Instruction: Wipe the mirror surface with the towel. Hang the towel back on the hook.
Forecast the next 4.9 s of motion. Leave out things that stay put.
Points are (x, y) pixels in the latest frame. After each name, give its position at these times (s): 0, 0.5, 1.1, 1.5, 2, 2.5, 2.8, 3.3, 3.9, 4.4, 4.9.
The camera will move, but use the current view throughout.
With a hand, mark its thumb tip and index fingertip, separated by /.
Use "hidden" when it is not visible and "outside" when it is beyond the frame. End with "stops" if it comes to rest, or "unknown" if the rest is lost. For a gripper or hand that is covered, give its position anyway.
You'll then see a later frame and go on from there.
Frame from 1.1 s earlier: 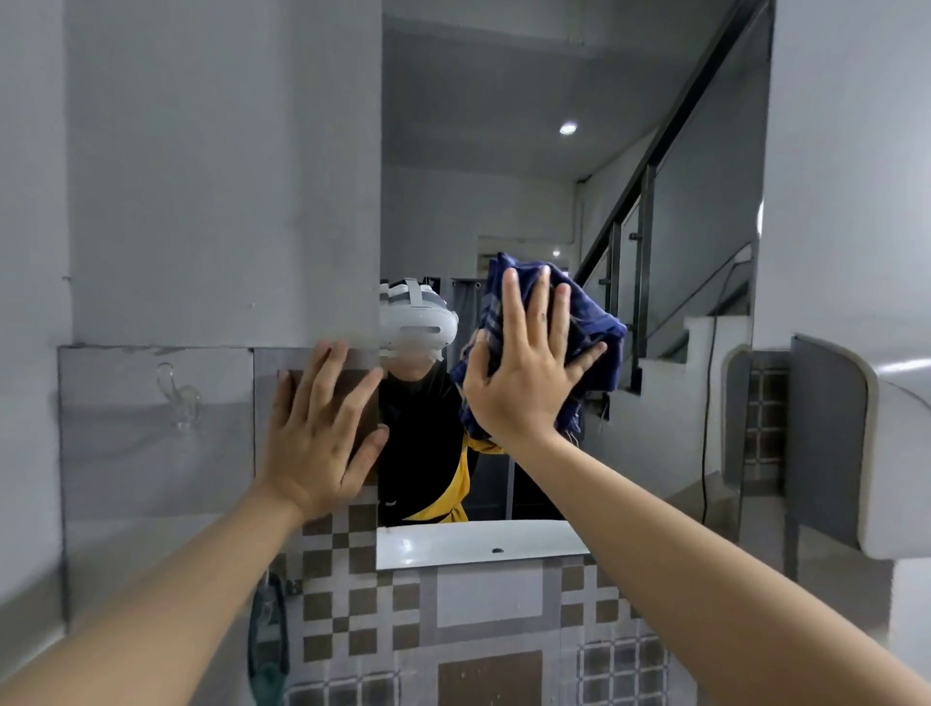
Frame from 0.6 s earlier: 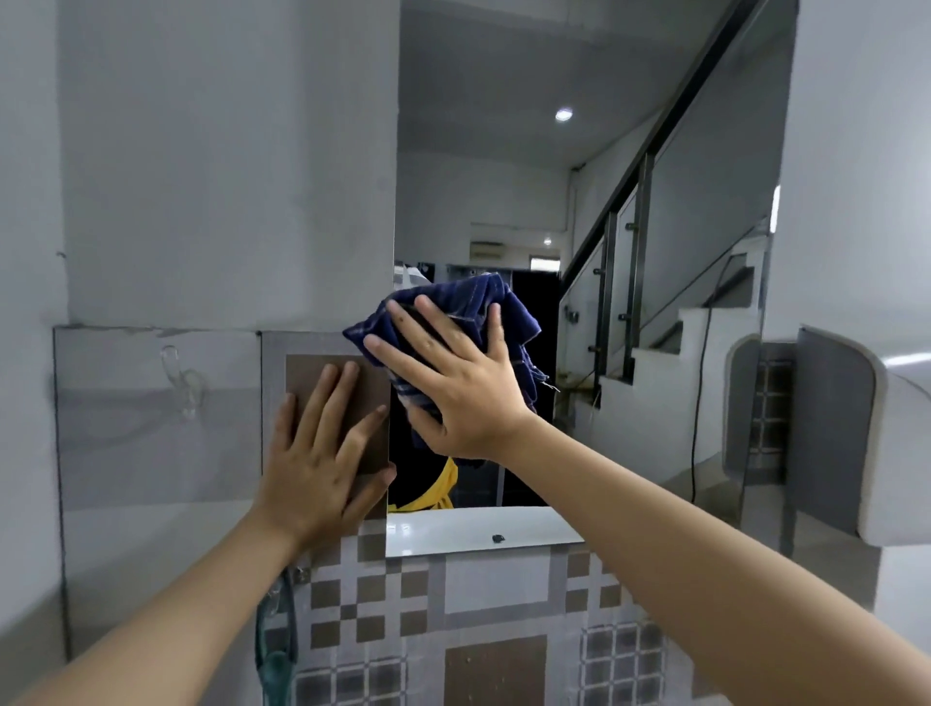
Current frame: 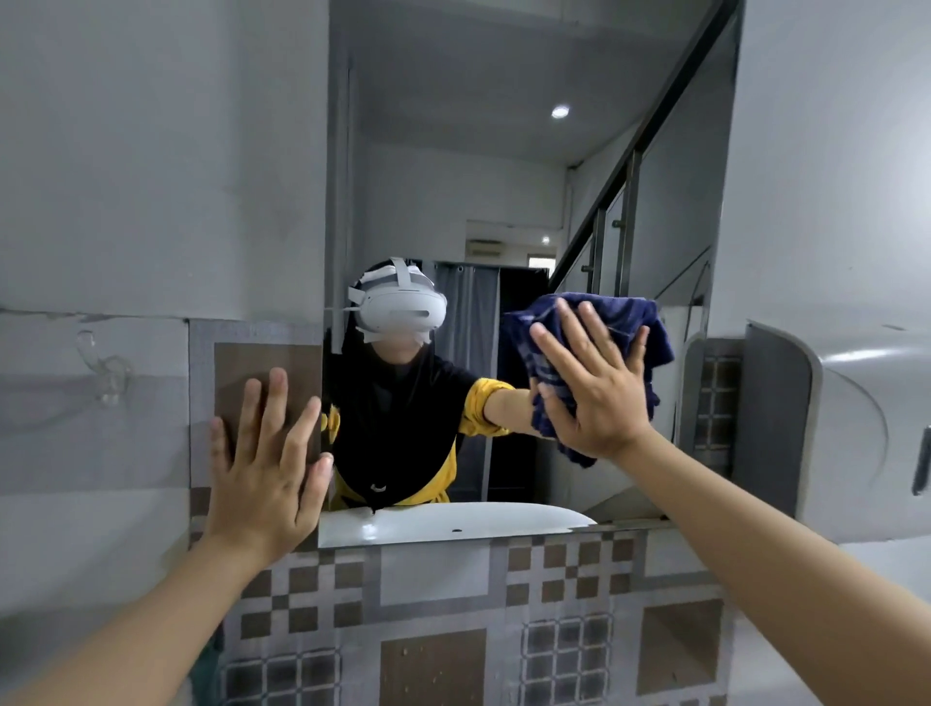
dark blue plaid towel: (589, 367) (653, 427) (450, 420) (410, 469) (620, 476) (575, 515) (415, 526) (183, 597) (52, 606) (70, 486) (113, 429)
left hand: (329, 456)/(312, 397) (332, 456)/(313, 399) (286, 480)/(300, 410) (270, 482)/(299, 414) (277, 471)/(296, 413) (281, 474)/(300, 411) (278, 476)/(297, 408) (198, 478)/(229, 473) (45, 502)/(60, 459) (4, 402)/(25, 364) (26, 368)/(70, 333)
right hand: (541, 381)/(538, 319) (618, 412)/(656, 364) (388, 424)/(397, 359) (367, 499)/(338, 444) (571, 483)/(580, 428) (544, 495)/(596, 462) (377, 526)/(414, 471) (179, 552)/(252, 464) (103, 509)/(80, 491) (144, 391)/(118, 344) (154, 363)/(129, 321)

